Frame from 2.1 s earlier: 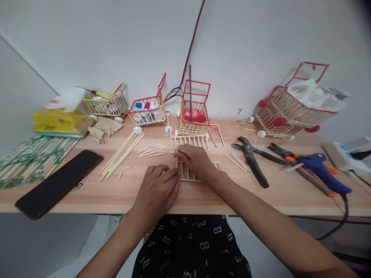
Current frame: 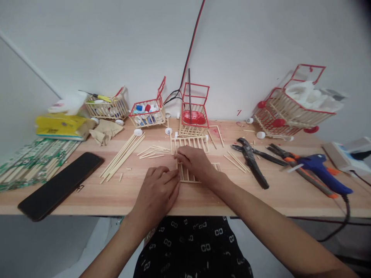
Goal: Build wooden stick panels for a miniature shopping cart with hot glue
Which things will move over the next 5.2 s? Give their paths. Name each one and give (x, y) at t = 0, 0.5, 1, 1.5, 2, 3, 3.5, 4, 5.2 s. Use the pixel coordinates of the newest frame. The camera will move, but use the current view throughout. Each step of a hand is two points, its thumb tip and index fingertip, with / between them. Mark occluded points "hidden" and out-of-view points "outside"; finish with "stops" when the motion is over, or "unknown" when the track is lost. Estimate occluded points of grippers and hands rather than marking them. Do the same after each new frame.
left hand: (179, 183)/(184, 179) (179, 184)/(183, 180) (178, 183)/(184, 180) (179, 183)/(184, 179) (178, 182)/(183, 178) (178, 145)/(181, 147) (179, 145)/(181, 149) (179, 146)/(181, 150) (182, 150)/(180, 145)

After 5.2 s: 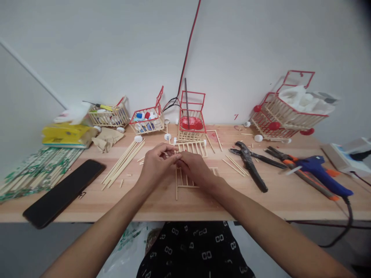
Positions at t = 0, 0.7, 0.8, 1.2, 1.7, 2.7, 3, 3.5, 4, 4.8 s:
left hand: (180, 155)/(178, 151) (177, 154)/(177, 158) stops

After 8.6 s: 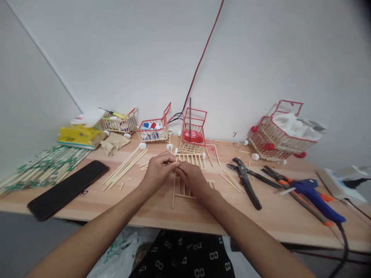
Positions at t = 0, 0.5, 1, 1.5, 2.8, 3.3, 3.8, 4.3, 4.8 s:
right hand: (176, 168)/(174, 174) (175, 168)/(174, 173) (175, 168)/(174, 174) (175, 168)/(172, 174) (176, 168)/(173, 173) (176, 169)/(176, 173) (195, 155)/(191, 159) (221, 146)/(214, 145) (233, 178)/(232, 182)

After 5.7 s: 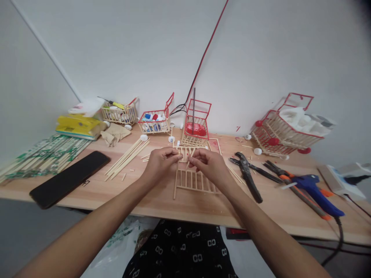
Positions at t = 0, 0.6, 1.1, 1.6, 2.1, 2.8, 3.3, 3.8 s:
short wooden stick: (191, 157) (183, 158) (184, 159) (184, 159) (185, 159) (191, 157) (201, 149) (208, 145)
right hand: (189, 159)/(191, 162) (183, 161)/(182, 163) (182, 161)/(180, 163) (182, 161)/(181, 165) (185, 159)/(185, 163) (192, 157)/(193, 161) (199, 152)/(199, 155) (210, 149)/(210, 153)

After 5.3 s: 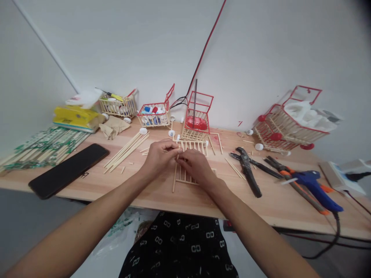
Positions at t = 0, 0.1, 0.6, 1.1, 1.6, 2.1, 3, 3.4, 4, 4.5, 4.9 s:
left hand: (181, 150)/(181, 153) (181, 150)/(181, 153) (181, 150)/(180, 153) (181, 151)/(181, 154) (181, 150)/(181, 154) (182, 150)/(181, 154) (181, 149)/(181, 153) (181, 149)/(181, 153) (174, 140)/(177, 145) (170, 139)/(164, 151) (162, 135)/(163, 146)

